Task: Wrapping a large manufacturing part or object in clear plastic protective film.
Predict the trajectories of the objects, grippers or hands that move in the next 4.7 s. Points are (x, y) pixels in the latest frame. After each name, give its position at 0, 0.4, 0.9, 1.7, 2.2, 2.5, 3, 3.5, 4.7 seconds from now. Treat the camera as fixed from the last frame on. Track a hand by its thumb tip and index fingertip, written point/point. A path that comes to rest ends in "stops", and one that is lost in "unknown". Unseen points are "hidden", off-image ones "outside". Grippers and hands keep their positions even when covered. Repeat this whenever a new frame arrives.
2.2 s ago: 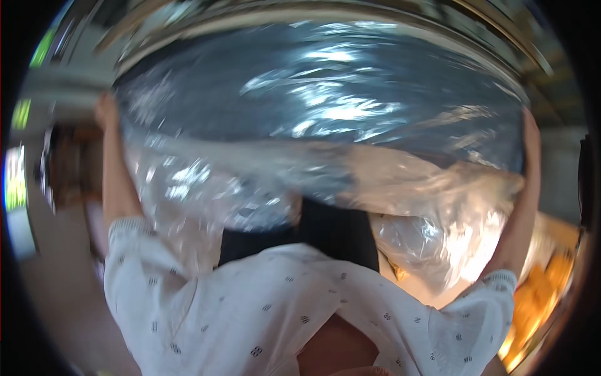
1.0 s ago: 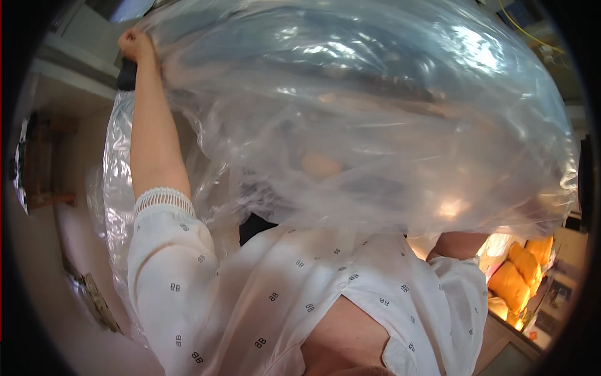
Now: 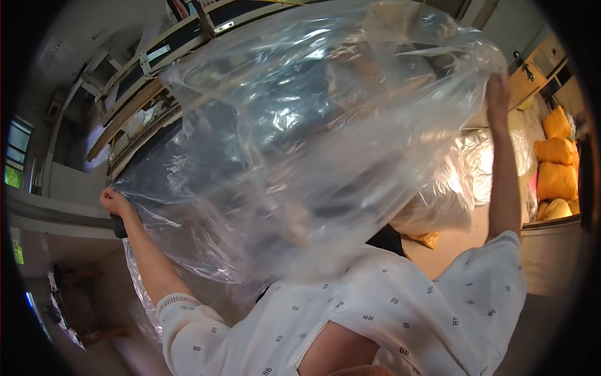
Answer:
large clear plastic film bag: (305, 150) (304, 145) (295, 139) (291, 156) (293, 170) (278, 163) (275, 148) (275, 143) (274, 185)
left hand: (107, 190)/(107, 191) (111, 198)/(109, 198) (108, 216)/(106, 216) (95, 241)/(95, 241) (107, 297)/(105, 294) (99, 275)/(98, 271) (107, 180)/(107, 180) (108, 170)/(109, 175) (129, 178)/(123, 172)
right hand: (489, 77)/(492, 66) (451, 74)/(442, 54) (375, 47)/(387, 38) (360, 57)/(366, 58) (348, 58)/(354, 57) (347, 30)/(347, 31) (368, 30)/(370, 30) (369, 29)/(379, 29) (408, 169)/(407, 157)

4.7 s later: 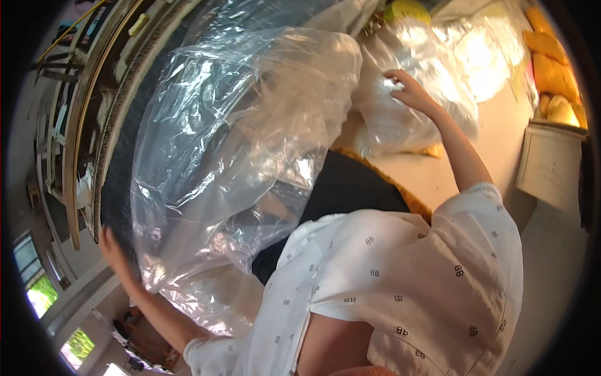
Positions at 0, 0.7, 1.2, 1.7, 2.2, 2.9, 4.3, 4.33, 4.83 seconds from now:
large clear plastic film bag: (239, 155) (276, 108) (216, 155) (221, 159) (186, 182) (185, 171) (200, 202) (201, 203) (162, 185)
left hand: (109, 241)/(102, 237) (151, 163)/(146, 157) (125, 240)/(124, 241) (118, 235)/(116, 236) (118, 237)/(117, 238) (119, 238)/(119, 239) (171, 309)/(170, 313) (179, 310)/(178, 314) (98, 288)/(97, 285)
right hand: (388, 91)/(383, 75) outside (227, 30)/(238, 21) (251, 127)/(227, 120) (203, 80)/(208, 80) (182, 34)/(188, 29) (180, 50)/(185, 40) (180, 48)/(185, 38) outside

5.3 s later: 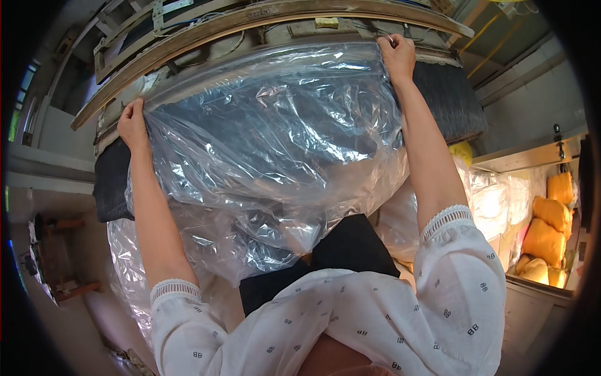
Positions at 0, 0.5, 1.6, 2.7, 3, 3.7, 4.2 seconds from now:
large clear plastic film bag: (272, 150) (274, 150) (310, 248) (282, 294) (316, 272) (338, 159) (282, 183)
left hand: (139, 100)/(139, 101) (132, 105)/(136, 112) (331, 208)/(342, 189) unknown
right hand: (380, 40)/(387, 41) (397, 36)/(407, 41) (388, 191)/(370, 195) (384, 154)/(376, 158) (540, 161)/(536, 148) (467, 87)/(471, 84) (464, 67)/(472, 66)

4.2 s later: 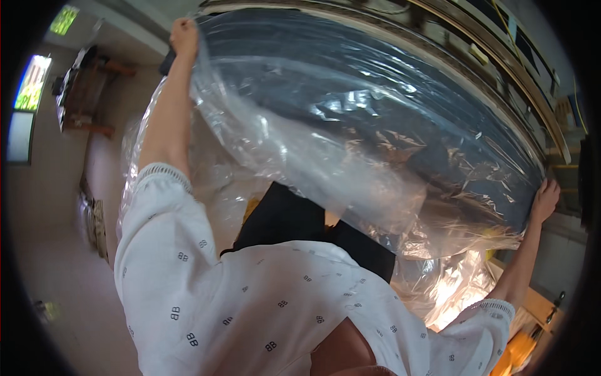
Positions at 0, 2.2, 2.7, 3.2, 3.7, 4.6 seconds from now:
large clear plastic film bag: (357, 146) (346, 156) (345, 153) (443, 182) (399, 166) (381, 160)
left hand: (190, 21)/(187, 21) (187, 13)/(185, 13) (184, 15)/(181, 15) (202, 13)/(200, 13) (153, 48)/(150, 48) (157, 44)/(153, 44)
right hand: (544, 179)/(550, 184) (480, 235)/(482, 229) (466, 238)/(466, 245) unknown

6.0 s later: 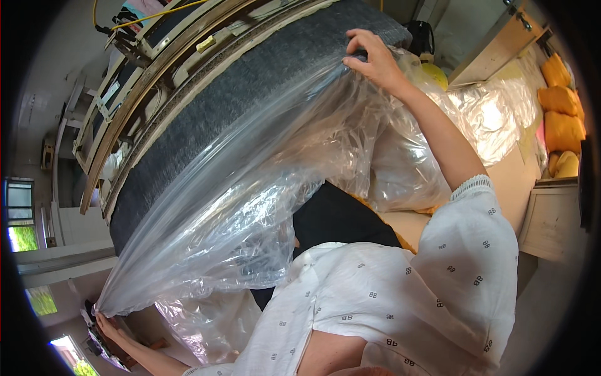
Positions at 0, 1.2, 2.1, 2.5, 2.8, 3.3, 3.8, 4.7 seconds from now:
large clear plastic film bag: (244, 197) (245, 181) (244, 167) (248, 163) (243, 166) (231, 163) (268, 153) (245, 181)
left hand: (95, 312)/(96, 310) (112, 239)/(114, 238) (107, 215)/(107, 215) (106, 208)/(109, 212) (101, 223)/(106, 219) (96, 261)/(96, 263) (163, 171)/(158, 170) (138, 291)/(140, 291)
right hand: (350, 59)/(351, 51) outside/(353, 0) outside outside outside (340, 11)/(343, 7) (343, 33)/(347, 14) (297, 84)/(278, 64)

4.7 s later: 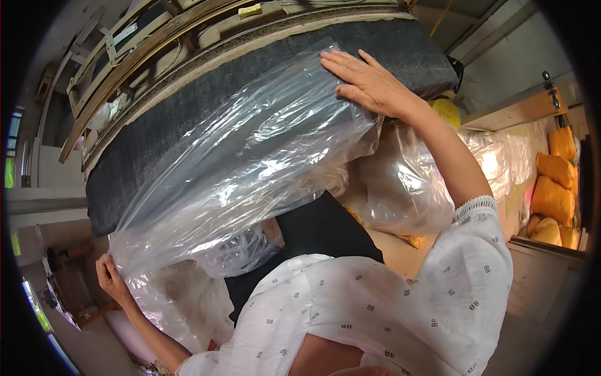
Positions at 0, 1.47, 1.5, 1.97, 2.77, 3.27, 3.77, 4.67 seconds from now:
large clear plastic film bag: (249, 169) (248, 149) (248, 149) (248, 154) (290, 138) (173, 278) (191, 302) (191, 302)
left hand: (108, 260)/(109, 260) (101, 137)/(101, 143) (102, 137)/(101, 145) (95, 145)/(98, 150) (196, 215)/(201, 203) outside (129, 338)/(116, 332) (277, 359)/(280, 359)
right hand: (342, 90)/(329, 62) (337, 8)/(350, 9) (338, 8)/(352, 8) outside/(366, 7) (381, 10)/(377, 15) (364, 9)/(362, 10) (386, 5)/(385, 5) (402, 25)/(403, 19)

